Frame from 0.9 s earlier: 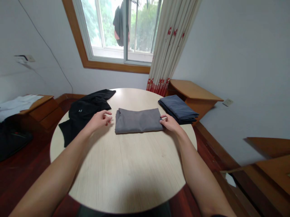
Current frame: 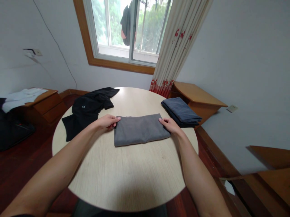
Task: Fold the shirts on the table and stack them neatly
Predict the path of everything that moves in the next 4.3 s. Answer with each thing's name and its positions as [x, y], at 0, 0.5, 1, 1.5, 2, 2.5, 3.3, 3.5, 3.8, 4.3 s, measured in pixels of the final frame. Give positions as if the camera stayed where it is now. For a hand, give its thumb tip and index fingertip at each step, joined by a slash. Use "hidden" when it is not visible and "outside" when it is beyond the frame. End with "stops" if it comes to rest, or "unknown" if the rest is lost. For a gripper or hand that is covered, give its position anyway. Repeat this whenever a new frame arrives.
gray shirt: [141, 130] [140, 126] [139, 126] [138, 125] [140, 126] [140, 123] [136, 121] [131, 125] [129, 131] [136, 144]
left hand: [123, 118]/[115, 123] [122, 113]/[118, 116] [121, 113]/[119, 110] [138, 129]/[135, 120] [124, 119]/[121, 113] [142, 141]/[142, 125] [117, 112]/[118, 109] [123, 115]/[122, 112] [133, 125]/[130, 116] [139, 134]/[141, 124]
right hand: [158, 119]/[162, 125] [158, 115]/[160, 116] [157, 114]/[158, 109] [140, 123]/[139, 117] [158, 115]/[158, 113] [143, 122]/[142, 117] [152, 121]/[157, 128] [146, 140]/[150, 143] [142, 127]/[142, 131] [146, 122]/[145, 119]

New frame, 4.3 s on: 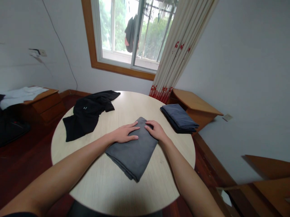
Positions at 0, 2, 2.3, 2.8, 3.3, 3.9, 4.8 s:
gray shirt: [135, 148] [185, 113] stops
black polo shirt: [87, 111] [87, 111] [87, 111] [88, 110] [126, 126] [128, 135] [131, 151]
left hand: [138, 138]/[140, 128] [126, 124]/[126, 125] [114, 114]/[114, 112] [98, 113]/[97, 112] [138, 136]/[138, 139] [123, 127]/[124, 124] [129, 132]/[131, 127]
right hand: [145, 126]/[144, 123] [201, 124]/[205, 125] [159, 113]/[158, 113] [145, 124]/[144, 124] [144, 122]/[143, 121] [143, 134]/[141, 121] [145, 129]/[142, 123]

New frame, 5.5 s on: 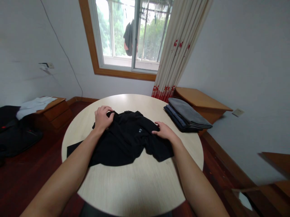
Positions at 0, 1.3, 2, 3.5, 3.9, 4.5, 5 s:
black polo shirt: [125, 137] [141, 165] [141, 163] [141, 162] [142, 164] [139, 140] [122, 143]
left hand: [113, 113]/[113, 112] [134, 136]/[122, 138] [136, 125]/[134, 120] [131, 125]/[130, 122] [129, 133]/[126, 134] [117, 89]/[118, 93] [122, 117]/[118, 111]
right hand: [152, 132]/[153, 123] [153, 123]/[153, 124] [152, 126]/[152, 122] [156, 123]/[155, 122] [167, 117]/[163, 116] [158, 91]/[157, 91] [146, 119]/[150, 117]

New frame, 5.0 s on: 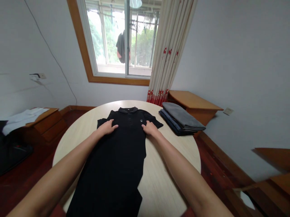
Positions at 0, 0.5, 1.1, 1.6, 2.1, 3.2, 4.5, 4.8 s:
black polo shirt: [118, 154] [113, 152] [119, 147] [121, 146] [119, 145] [120, 136] [127, 153] [128, 156]
left hand: [117, 125]/[113, 119] [103, 125]/[95, 124] [118, 121]/[114, 117] [116, 116]/[110, 114] [128, 152]/[127, 140] [133, 174]/[130, 165] [111, 151]/[111, 140] [110, 156]/[110, 143]
right hand: [142, 125]/[146, 123] [151, 127]/[155, 126] [138, 119]/[143, 116] [141, 116]/[142, 116] [144, 141]/[139, 138] [144, 140]/[143, 127] [150, 136]/[153, 130] [157, 137]/[158, 133]

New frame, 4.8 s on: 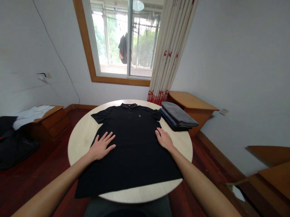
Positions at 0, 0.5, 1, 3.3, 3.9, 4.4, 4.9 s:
left hand: [115, 145]/[115, 136] [125, 164]/[130, 150] [126, 128]/[122, 124] [109, 102]/[106, 105] [116, 113]/[112, 111] [120, 113]/[115, 110] [118, 116]/[114, 114]
right hand: [156, 131]/[157, 128] [148, 136]/[152, 130] [143, 127]/[145, 122] [145, 120]/[148, 117] [145, 120]/[147, 117] [148, 117]/[149, 116] [157, 121]/[162, 117]

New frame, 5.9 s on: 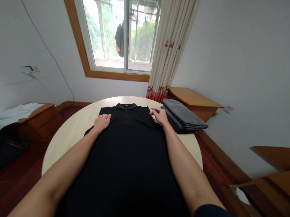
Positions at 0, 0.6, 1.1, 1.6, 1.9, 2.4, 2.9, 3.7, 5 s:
black polo shirt: [126, 152] [126, 152] [125, 149] [127, 144] [127, 143] [127, 143] [127, 141] [127, 140] [136, 138]
right hand: [152, 110]/[150, 109] [154, 122]/[156, 123] [139, 120]/[141, 115] [139, 112]/[143, 109] [136, 113]/[141, 109] unknown

